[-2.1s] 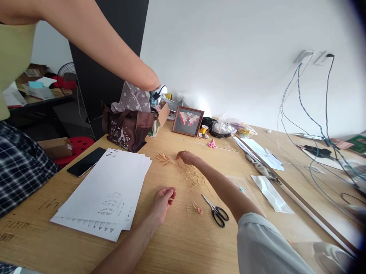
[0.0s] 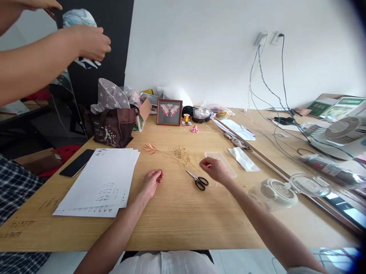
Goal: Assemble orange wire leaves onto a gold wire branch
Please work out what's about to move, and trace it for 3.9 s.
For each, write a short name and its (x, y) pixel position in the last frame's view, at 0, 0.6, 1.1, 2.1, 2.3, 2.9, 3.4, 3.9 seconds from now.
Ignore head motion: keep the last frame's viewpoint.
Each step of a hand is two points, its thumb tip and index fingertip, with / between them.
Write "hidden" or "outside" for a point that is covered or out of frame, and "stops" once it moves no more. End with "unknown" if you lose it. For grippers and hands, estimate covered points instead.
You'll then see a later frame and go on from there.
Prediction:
left hand: (162, 172)/(162, 172) (163, 173)/(162, 171) (162, 171)/(163, 171) (153, 164)/(154, 163) (153, 163)/(153, 161) (155, 164)/(156, 165) (151, 162)/(153, 162) (152, 164)/(155, 166)
right hand: (202, 165)/(200, 167) (222, 152)/(218, 152) (197, 152)/(196, 152) (155, 156)/(156, 160) (156, 164)/(157, 170) (155, 167)/(156, 171) (159, 155)/(159, 158) (162, 146)/(162, 146)

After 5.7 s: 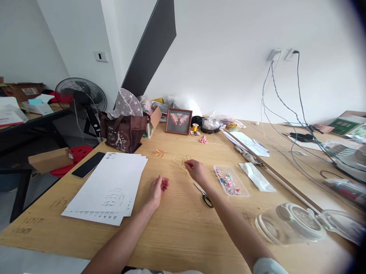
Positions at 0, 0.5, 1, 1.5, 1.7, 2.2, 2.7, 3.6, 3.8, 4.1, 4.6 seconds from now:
orange wire leaf sprig: (159, 154) (159, 154) (159, 153) (160, 154) (159, 154) (159, 154) (159, 154) (158, 151) (156, 147) (157, 160) (168, 170)
left hand: (162, 175)/(168, 181) (161, 174)/(167, 180) (162, 174)/(167, 180) (162, 174)/(167, 180) (162, 174)/(167, 180) (162, 174)/(168, 180) (162, 174)/(167, 180) (161, 174)/(167, 180) (159, 172)/(163, 176) (161, 172)/(163, 171) (172, 180)/(170, 180)
right hand: (186, 165)/(184, 165) (166, 153)/(165, 152) (167, 155)/(165, 155) (166, 153)/(164, 150) (165, 152)/(163, 152) (167, 152)/(165, 153) (167, 153)/(165, 152) (166, 152)/(165, 153) (162, 154)/(162, 157) (163, 171)/(163, 174) (171, 181)/(171, 182)

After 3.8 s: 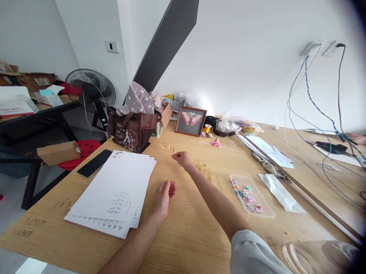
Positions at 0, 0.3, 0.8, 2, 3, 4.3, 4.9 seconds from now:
orange wire leaf sprig: (168, 149) (170, 168) (183, 182) (188, 182) (186, 181) (185, 182) (179, 180)
left hand: (170, 180)/(174, 184) (173, 181)/(175, 179) (186, 192)/(183, 191) (187, 194)/(183, 194) (186, 192)/(183, 192) (188, 194)/(186, 194) (184, 190)/(182, 190)
right hand: (173, 157)/(172, 161) (175, 178)/(174, 182) (185, 193)/(185, 194) (187, 196)/(184, 200) (185, 194)/(182, 196) (187, 194)/(185, 195) (183, 193)/(180, 194)

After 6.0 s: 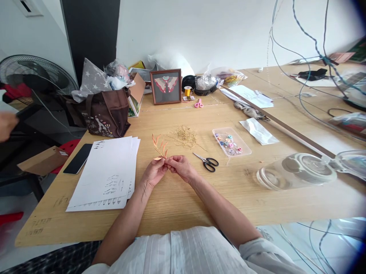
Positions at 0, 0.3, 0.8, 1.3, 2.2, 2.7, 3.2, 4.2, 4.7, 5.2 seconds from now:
orange wire leaf sprig: (160, 148) (159, 148) (157, 150) (160, 149) (160, 149) (164, 149) (156, 149) (159, 140) (153, 128) (153, 132)
left hand: (165, 159)/(166, 160) (166, 159)/(167, 159) (166, 157)/(165, 157) (168, 158)/(168, 158) (168, 159)/(167, 160) (167, 160)/(167, 159) (165, 157)/(165, 158) (161, 156)/(161, 154) (161, 158)/(164, 156) (161, 158)/(164, 157)
right hand: (165, 160)/(169, 166) (165, 158)/(168, 164) (166, 158)/(166, 163) (169, 157)/(168, 160) (165, 160)/(164, 161) (164, 160)/(163, 161) (166, 158)/(165, 157) (172, 146)/(171, 149) (163, 130)/(164, 128) (163, 130)/(163, 130)

